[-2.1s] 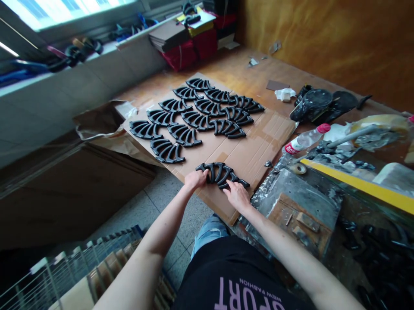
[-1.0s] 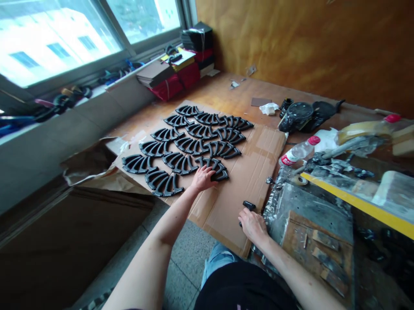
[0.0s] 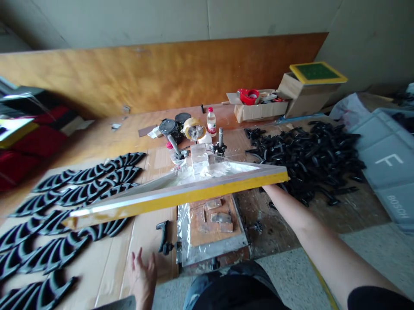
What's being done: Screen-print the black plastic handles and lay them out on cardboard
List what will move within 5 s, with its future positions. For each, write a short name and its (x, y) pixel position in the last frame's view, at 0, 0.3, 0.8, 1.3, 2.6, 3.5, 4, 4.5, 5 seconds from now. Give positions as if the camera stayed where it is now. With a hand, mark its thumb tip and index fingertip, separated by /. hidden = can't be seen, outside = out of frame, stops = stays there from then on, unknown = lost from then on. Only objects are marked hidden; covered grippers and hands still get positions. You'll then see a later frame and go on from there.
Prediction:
screen-printing frame with yellow edge: (191, 183) (191, 183) (191, 183) (199, 225) (200, 234) (190, 182) (190, 182) (199, 227) (208, 214)
small ink-covered squeegee: (199, 158) (199, 158) (199, 158) (199, 158) (202, 179) hidden hidden (201, 180) (203, 217)
black plastic handle: hidden (253, 184) (208, 216) hidden hidden hidden (135, 261) stops
black plastic handle: hidden hidden hidden hidden hidden (253, 183) (217, 208) hidden hidden
left hand: (152, 253)/(140, 247) (153, 255)/(145, 253) (150, 206)/(152, 200) (153, 218)/(166, 211) (160, 221)/(169, 214) unknown

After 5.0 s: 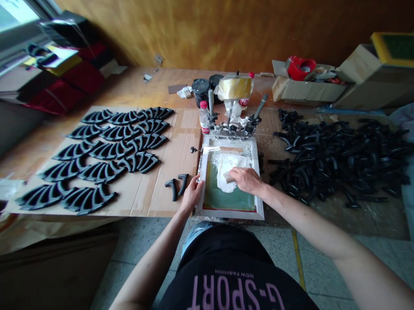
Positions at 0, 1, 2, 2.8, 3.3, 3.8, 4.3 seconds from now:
screen-printing frame with yellow edge: (231, 177) (243, 158) (247, 129) (235, 176) (231, 176) (231, 176) (244, 157)
small ink-covered squeegee: (230, 176) (236, 131) (236, 131) (236, 131) (230, 179) (230, 192) (238, 139)
left hand: (203, 181)/(201, 176) (185, 146)/(195, 146) unknown
right hand: (236, 177)/(232, 178) (272, 136)/(271, 136) (279, 173)/(284, 170) (265, 163)/(259, 163) (239, 179)/(233, 181) (236, 190)/(229, 189) (269, 140)/(267, 139)

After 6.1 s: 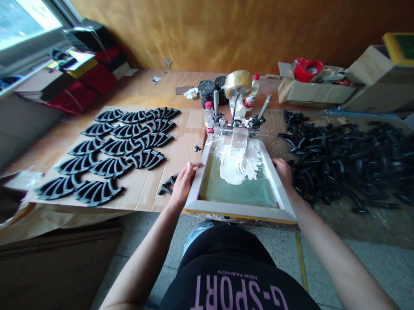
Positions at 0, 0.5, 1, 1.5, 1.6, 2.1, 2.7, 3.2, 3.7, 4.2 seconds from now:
screen-printing frame with yellow edge: (239, 175) (233, 175) (232, 175) (248, 151) (257, 129) (252, 126) stops
small ink-covered squeegee: (239, 140) (232, 176) (233, 183) (240, 114) stops
black plastic handle: (188, 180) (188, 180) (188, 180) (188, 180) (188, 180) (188, 180) (188, 180) (188, 180) (187, 176) (158, 180)
black plastic handle: (180, 182) (180, 182) (180, 182) (180, 182) (180, 182) (180, 182) (180, 182) (180, 182) (175, 178) (149, 179)
black plastic handle: (171, 183) (171, 183) (171, 183) (171, 183) (171, 183) (171, 183) (171, 183) (162, 180) (148, 180) (130, 176)
black plastic handle: (166, 189) (166, 189) (166, 189) (166, 189) (166, 189) (166, 189) (166, 189) (159, 186) (146, 185) (124, 177)
black plastic handle: hidden hidden hidden (236, 177) (235, 176) (202, 188) (161, 196) (159, 195) (154, 193) (125, 180)
black plastic handle: hidden hidden hidden hidden hidden hidden (278, 158) (232, 175) stops
left hand: (193, 164)/(202, 164) (205, 182)/(203, 175) (206, 182)/(204, 176) (182, 136)/(198, 138) (185, 126)/(199, 125) (205, 188)/(211, 191) (167, 194)/(169, 201) (189, 190)/(180, 183) (182, 191)/(181, 184) (149, 192)/(148, 183)
right hand: (268, 160)/(264, 154) (242, 178)/(236, 180) (236, 186)/(230, 185) (263, 155)/(262, 159) (247, 172)/(251, 173) (243, 173)/(239, 174) (273, 159)/(276, 157) (235, 177)/(233, 178) (177, 193)/(184, 189) (165, 216)/(166, 211)

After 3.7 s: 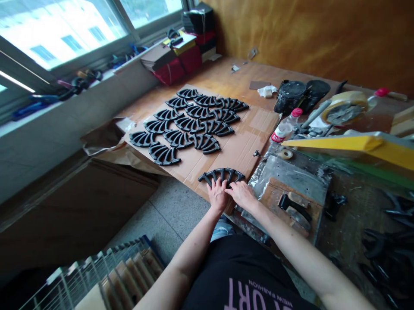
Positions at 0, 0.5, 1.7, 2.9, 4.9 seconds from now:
screen-printing frame with yellow edge: (356, 151) (356, 151) (317, 214) (303, 210) (297, 208)
small ink-covered squeegee: (358, 142) (358, 142) (358, 142) (319, 181) (313, 177)
black plastic handle: (238, 177) (208, 166) (217, 169) stops
black plastic handle: (230, 176) (203, 163) (211, 167) stops
black plastic handle: (223, 175) (197, 159) (206, 165) stops
black plastic handle: (215, 177) (191, 154) (202, 165) stops
black plastic handle: (206, 179) (185, 155) (197, 165) stops
left hand: (227, 188)/(227, 181) (198, 174)/(199, 165) (282, 176)/(281, 177) (271, 192)/(262, 179) (271, 187)/(267, 181)
right hand: (225, 190)/(231, 189) (208, 206)/(210, 200) (375, 217)/(365, 207) (319, 189)/(324, 173) (364, 211)/(355, 199)

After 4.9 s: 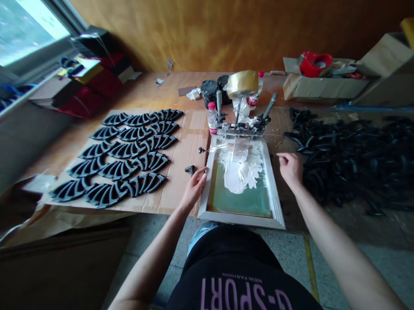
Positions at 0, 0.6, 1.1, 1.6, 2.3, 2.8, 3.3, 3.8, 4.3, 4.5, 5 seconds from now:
screen-printing frame with yellow edge: (240, 179) (238, 177) (239, 178) (264, 125) (269, 134) (269, 134) (242, 179) (238, 176) (239, 176) (240, 179) (258, 133)
small ink-covered squeegee: (241, 150) (244, 189) (238, 165) (240, 144) (243, 116) (243, 116) (243, 116) (238, 185) (240, 186) (241, 150) (247, 114)
black plastic handle: hidden hidden hidden (242, 178) (180, 179) (188, 176) stops
black plastic handle: hidden hidden hidden hidden (271, 171) (238, 180) hidden hidden hidden hidden (241, 177)
left hand: (206, 174)/(208, 169) (212, 180)/(210, 176) (212, 178)/(208, 172) (193, 130)/(202, 131) (185, 177)/(187, 185) (193, 152)/(197, 159) (204, 167)/(210, 167) (211, 182)/(209, 175) (212, 181)/(209, 176) (207, 175)/(206, 170) (202, 146)/(213, 146)
right hand: (274, 158)/(268, 153) (246, 188)/(242, 190) (234, 172)/(229, 164) (252, 172)/(257, 173) (276, 172)/(270, 171) (239, 181)/(236, 178) unknown

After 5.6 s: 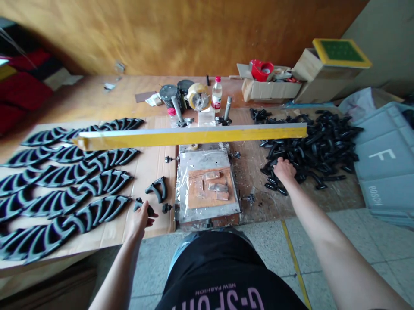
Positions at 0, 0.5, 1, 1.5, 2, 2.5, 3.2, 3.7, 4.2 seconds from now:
screen-printing frame with yellow edge: (197, 136) (197, 136) (213, 180) (210, 180) (210, 180) (211, 156) (205, 132) (205, 132) (203, 182)
small ink-covered squeegee: (206, 119) (206, 119) (206, 119) (210, 191) (211, 187) (206, 115) stops
black plastic handle: (278, 168) (217, 182) hidden hidden hidden (214, 182) (145, 213) (150, 207) (130, 216)
black plastic handle: hidden hidden hidden hidden hidden hidden (270, 179) (214, 182) hidden
left hand: (151, 200)/(155, 210) (154, 175)/(160, 182) (163, 181)/(173, 178) (182, 192)/(179, 185) (181, 191)/(179, 185) (137, 152)/(157, 152) (151, 205)/(161, 210) (156, 183)/(162, 193) (159, 178)/(172, 176)
right hand: (272, 164)/(276, 162) (224, 180)/(217, 177) unknown

